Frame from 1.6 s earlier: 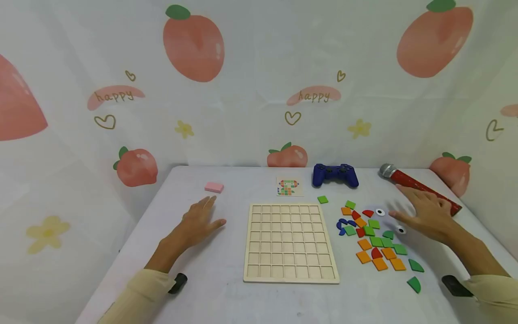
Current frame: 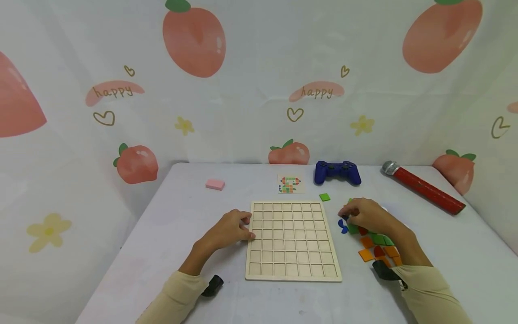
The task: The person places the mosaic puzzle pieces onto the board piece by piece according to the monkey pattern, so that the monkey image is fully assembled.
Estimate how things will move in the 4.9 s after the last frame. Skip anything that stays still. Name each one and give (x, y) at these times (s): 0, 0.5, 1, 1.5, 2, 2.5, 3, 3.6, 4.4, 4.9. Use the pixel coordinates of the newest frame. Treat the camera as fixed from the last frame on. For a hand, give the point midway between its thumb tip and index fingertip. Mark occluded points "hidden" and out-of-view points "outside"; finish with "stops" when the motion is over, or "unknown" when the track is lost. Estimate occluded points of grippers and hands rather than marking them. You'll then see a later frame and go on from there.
blue semicircle piece: (345, 217) (345, 216) (328, 219) (319, 223) stops
right hand: (341, 221) (340, 220) (323, 222) (315, 226) (314, 226) (314, 226) (320, 221) (335, 213) (360, 213) (358, 218)

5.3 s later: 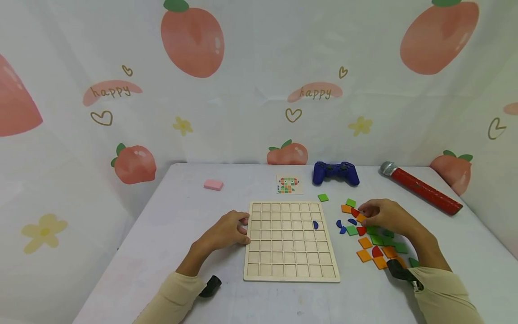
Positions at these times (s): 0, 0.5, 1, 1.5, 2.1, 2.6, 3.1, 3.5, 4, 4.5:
orange square piece: (361, 218) (361, 215) (336, 219) (314, 223) (307, 223) stops
right hand: (360, 219) (360, 219) (334, 221) (310, 225) (304, 226) (304, 227) (316, 218) (344, 211) (368, 211) (369, 212)

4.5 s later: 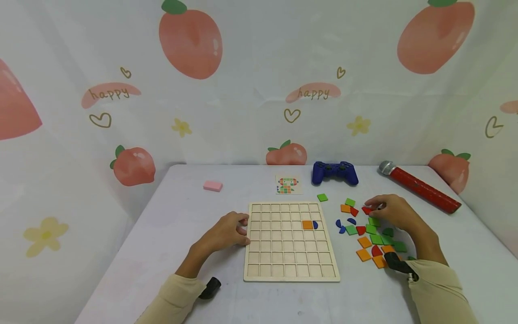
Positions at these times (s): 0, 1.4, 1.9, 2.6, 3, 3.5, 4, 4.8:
red quarter-circle piece: (367, 210) (334, 205) (314, 210) (306, 214) stops
right hand: (368, 212) (332, 207) (312, 212) (304, 216) (304, 215) (312, 210) (337, 206) (354, 212)

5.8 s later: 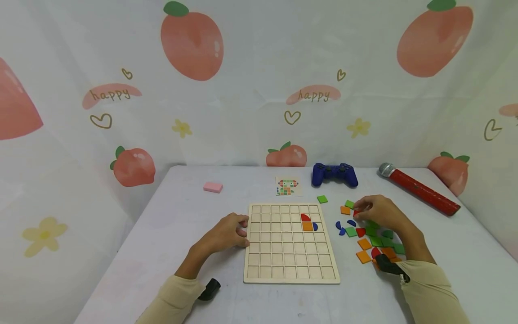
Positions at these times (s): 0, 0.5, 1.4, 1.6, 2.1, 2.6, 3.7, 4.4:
red quarter-circle piece: (357, 213) (352, 211) (316, 225) (311, 232) (308, 235) stops
right hand: (354, 215) (349, 215) (312, 230) (308, 236) (305, 238) (307, 236) (307, 236) (352, 229)

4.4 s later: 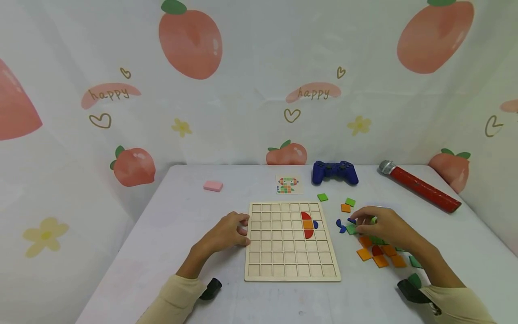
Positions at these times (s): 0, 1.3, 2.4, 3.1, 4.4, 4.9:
green square piece: (352, 229) (351, 232) (329, 226) (300, 232) stops
right hand: (352, 227) (349, 233) (327, 230) (296, 236) (296, 236) (312, 218)

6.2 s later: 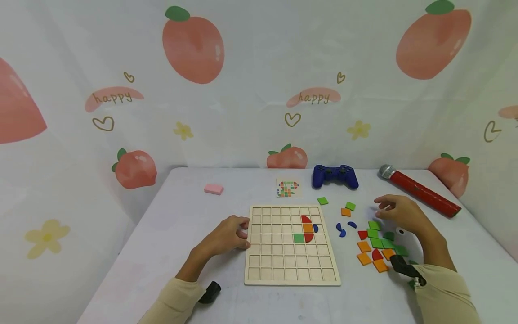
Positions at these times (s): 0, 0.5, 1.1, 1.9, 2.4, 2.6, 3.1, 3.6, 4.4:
round white eye piece: hidden (379, 213) (376, 214) (336, 214) (312, 220) (305, 224) (300, 227) stops
right hand: (375, 211) (376, 215) (374, 217) (333, 216) (308, 222) (302, 226) (296, 229) (295, 229) (296, 224)

